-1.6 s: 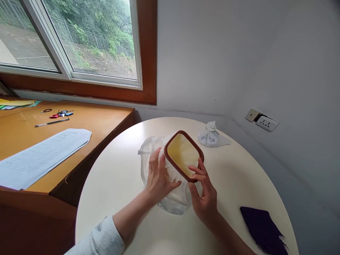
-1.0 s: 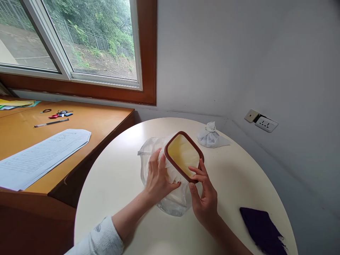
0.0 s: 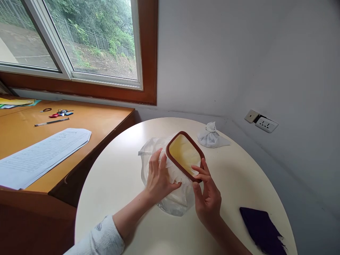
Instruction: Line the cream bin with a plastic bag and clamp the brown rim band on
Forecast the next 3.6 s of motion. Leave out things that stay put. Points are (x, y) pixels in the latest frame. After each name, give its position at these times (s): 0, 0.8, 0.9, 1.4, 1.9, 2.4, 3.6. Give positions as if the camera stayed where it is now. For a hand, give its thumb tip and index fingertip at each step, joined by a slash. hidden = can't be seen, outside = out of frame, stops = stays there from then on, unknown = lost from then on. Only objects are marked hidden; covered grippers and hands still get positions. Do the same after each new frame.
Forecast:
brown rim band: (185, 157) (192, 154) (193, 154) (192, 158) (224, 149) (240, 157) (237, 166)
cream plastic bin: (177, 164) (176, 163) (176, 163) (174, 162) (170, 154) stops
white plastic bag: (169, 180) (171, 178) (171, 178) (169, 174) (173, 168) stops
left hand: (179, 179)/(165, 154) (179, 178)/(165, 154) (179, 178)/(164, 154) (176, 176)/(161, 151) (171, 165)/(150, 144) stops
right hand: (194, 184)/(193, 181) (201, 183)/(200, 181) (201, 183)/(200, 180) (192, 185)/(191, 187) (211, 169)/(212, 170) (230, 162)/(230, 162) (233, 167)/(236, 161)

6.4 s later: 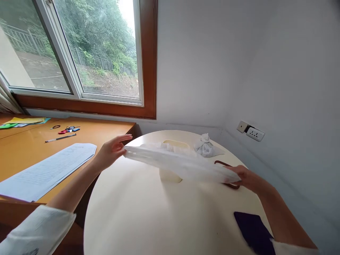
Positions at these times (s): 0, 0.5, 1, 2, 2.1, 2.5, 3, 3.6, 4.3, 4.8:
cream plastic bin: (173, 161) (173, 161) (173, 161) (178, 157) (178, 156) (178, 156) (178, 156) (178, 153) stops
white plastic bag: (179, 163) (171, 174) (159, 169) (139, 161) (133, 160) (129, 164) stops
left hand: (129, 149)/(131, 137) (154, 197)/(158, 195) unknown

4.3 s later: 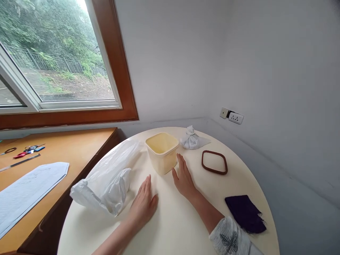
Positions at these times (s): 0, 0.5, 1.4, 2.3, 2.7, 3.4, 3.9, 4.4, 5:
white plastic bag with contents: (191, 140) (191, 140) (190, 138) (189, 141) (185, 147) (185, 159) (183, 166) (181, 165) (185, 172)
left hand: (155, 194)/(151, 175) (158, 172)/(150, 159) (156, 170)/(150, 161) (162, 186)/(166, 183) (164, 184)/(168, 179) (165, 183)/(167, 168) (166, 182)/(167, 168) (167, 182)/(169, 170) (168, 185)/(171, 173)
right hand: (175, 169)/(178, 155) (176, 161)/(174, 151) (187, 146)/(186, 142) (188, 150)/(185, 143) (185, 159)/(182, 151) (183, 180)/(177, 168) (180, 193)/(172, 179) (177, 190)/(169, 182) (194, 171)/(201, 161)

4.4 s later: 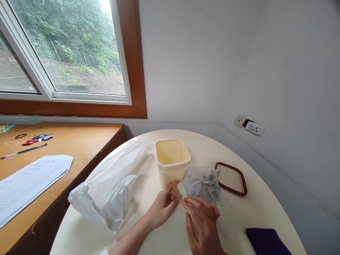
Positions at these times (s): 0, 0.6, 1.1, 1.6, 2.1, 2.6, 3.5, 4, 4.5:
white plastic bag with contents: (202, 186) (202, 190) (202, 193) (200, 204) (190, 227) (189, 231) (191, 230) (194, 233) (197, 233)
left hand: (178, 198)/(180, 182) (178, 201)/(182, 187) (171, 192)/(175, 185) (177, 199)/(179, 194) (183, 207)/(185, 194) (181, 204)/(182, 203) (175, 201)/(174, 197) (184, 213)/(185, 209) (185, 207)/(183, 199)
right hand: (192, 214)/(183, 201) (211, 189)/(220, 178) (206, 191)/(215, 178) (205, 196)/(205, 194) (195, 212)/(190, 211) (202, 206)/(198, 205) (224, 196)/(227, 189) (195, 206)/(195, 190) (203, 204)/(204, 206)

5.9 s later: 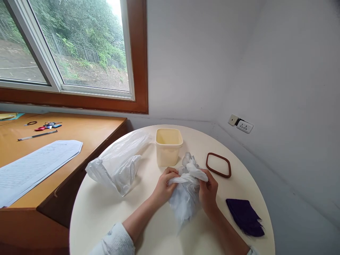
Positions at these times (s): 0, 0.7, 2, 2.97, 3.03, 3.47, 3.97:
white plastic bag with contents: (186, 191) (184, 188) (183, 190) (181, 190) (181, 190) (181, 188) (180, 187)
left hand: (178, 181)/(183, 181) (174, 177)/(177, 178) (175, 186)/(180, 167) (169, 180)/(176, 181) (169, 180)/(176, 181) (169, 178)/(175, 176) (168, 176)/(173, 169)
right hand: (198, 175)/(196, 176) (214, 167)/(210, 164) (197, 184)/(192, 181) unknown

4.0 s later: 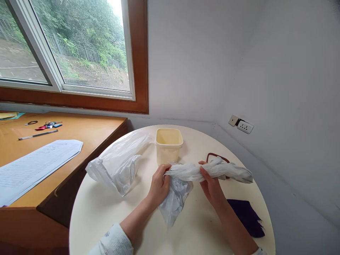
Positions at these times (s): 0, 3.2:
white plastic bag with contents: (180, 187) (185, 199)
left hand: (168, 176)/(173, 169) (149, 196)/(154, 190)
right hand: (202, 169)/(201, 163) (202, 187)/(204, 189)

